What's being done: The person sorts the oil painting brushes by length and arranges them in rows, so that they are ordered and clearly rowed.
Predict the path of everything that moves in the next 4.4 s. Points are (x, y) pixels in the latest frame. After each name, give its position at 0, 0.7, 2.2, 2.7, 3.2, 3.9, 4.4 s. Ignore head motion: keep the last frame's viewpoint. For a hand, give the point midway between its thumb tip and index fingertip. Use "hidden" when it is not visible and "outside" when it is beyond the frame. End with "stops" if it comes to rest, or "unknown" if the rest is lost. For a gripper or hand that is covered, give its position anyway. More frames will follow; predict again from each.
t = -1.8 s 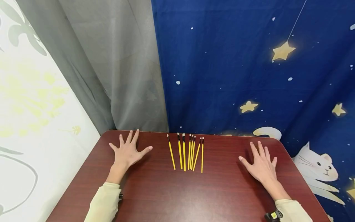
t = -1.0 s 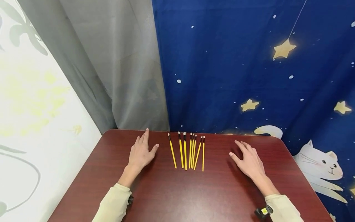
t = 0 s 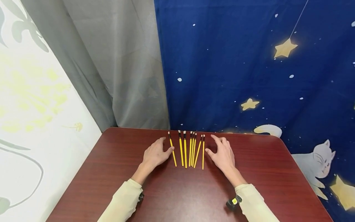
left hand: (166, 142) (169, 144) (170, 147) stops
right hand: (206, 143) (194, 147) (187, 150) stops

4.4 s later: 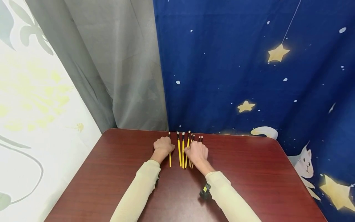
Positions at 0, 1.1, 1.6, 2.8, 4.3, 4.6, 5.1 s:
medium yellow paintbrush: (170, 150) (173, 152) (179, 160) (191, 184) (193, 196) stops
medium yellow paintbrush: (187, 149) (186, 151) (189, 159) (202, 186) (200, 198) stops
left hand: (168, 148) (170, 150) (175, 156) (188, 181) (186, 193) stops
right hand: (186, 151) (186, 152) (187, 161) (202, 187) (198, 199) stops

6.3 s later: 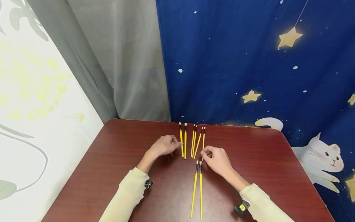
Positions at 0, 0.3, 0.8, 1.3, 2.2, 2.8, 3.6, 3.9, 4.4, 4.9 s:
thick yellow paintbrush: (181, 140) (181, 140) (181, 140) (181, 140) (182, 141) (182, 141) (174, 138) (168, 140) stops
thick yellow paintbrush: (185, 141) (185, 141) (185, 141) (185, 141) (186, 142) (186, 142) (179, 139) (175, 141) (171, 141) (171, 141)
left hand: (176, 146) (173, 143) (175, 140) (173, 140) (177, 142) (178, 142) (167, 141) (162, 143) stops
right hand: (198, 154) (194, 149) (186, 145) (184, 145) (184, 146) (185, 147) (177, 146) (173, 147) (169, 146) (169, 147)

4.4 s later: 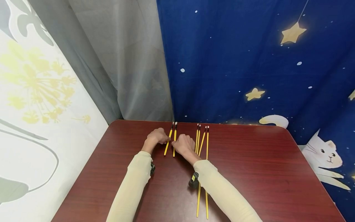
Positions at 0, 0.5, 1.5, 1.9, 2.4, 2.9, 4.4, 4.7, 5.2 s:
left hand: (164, 142) (166, 142) (166, 141) (165, 138) (173, 128) (190, 133) (200, 140) stops
right hand: (173, 145) (172, 145) (171, 144) (171, 144) (183, 135) (201, 136) (207, 144) stops

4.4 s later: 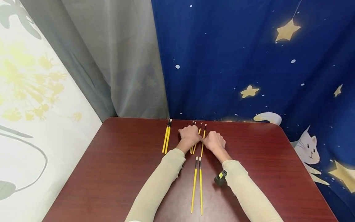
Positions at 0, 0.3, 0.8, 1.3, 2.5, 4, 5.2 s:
thin yellow paintbrush: (197, 139) (199, 138) (199, 137) (197, 136) (200, 134) (202, 135) (201, 132)
thin yellow paintbrush: (204, 140) (204, 140) (203, 141) (202, 141) (205, 136) (204, 136) (203, 133)
left hand: (195, 138) (197, 138) (196, 135) (194, 134) (196, 134) (197, 132) (186, 133)
right hand: (202, 142) (203, 142) (201, 141) (199, 142) (204, 137) (205, 136) (194, 140)

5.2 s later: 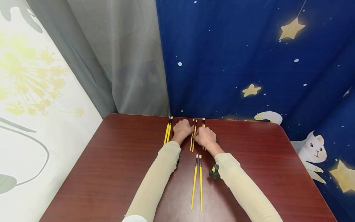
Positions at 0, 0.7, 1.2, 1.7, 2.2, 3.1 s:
thin yellow paintbrush: (192, 136) (192, 136) (193, 132) (198, 131) (200, 133) (201, 134)
thin yellow paintbrush: (194, 136) (194, 136) (197, 133) (207, 132) stops
left hand: (187, 131) (187, 131) (189, 128) (194, 127) (195, 129) (197, 130)
right hand: (194, 138) (192, 138) (194, 136) (203, 134) (206, 136) (206, 137)

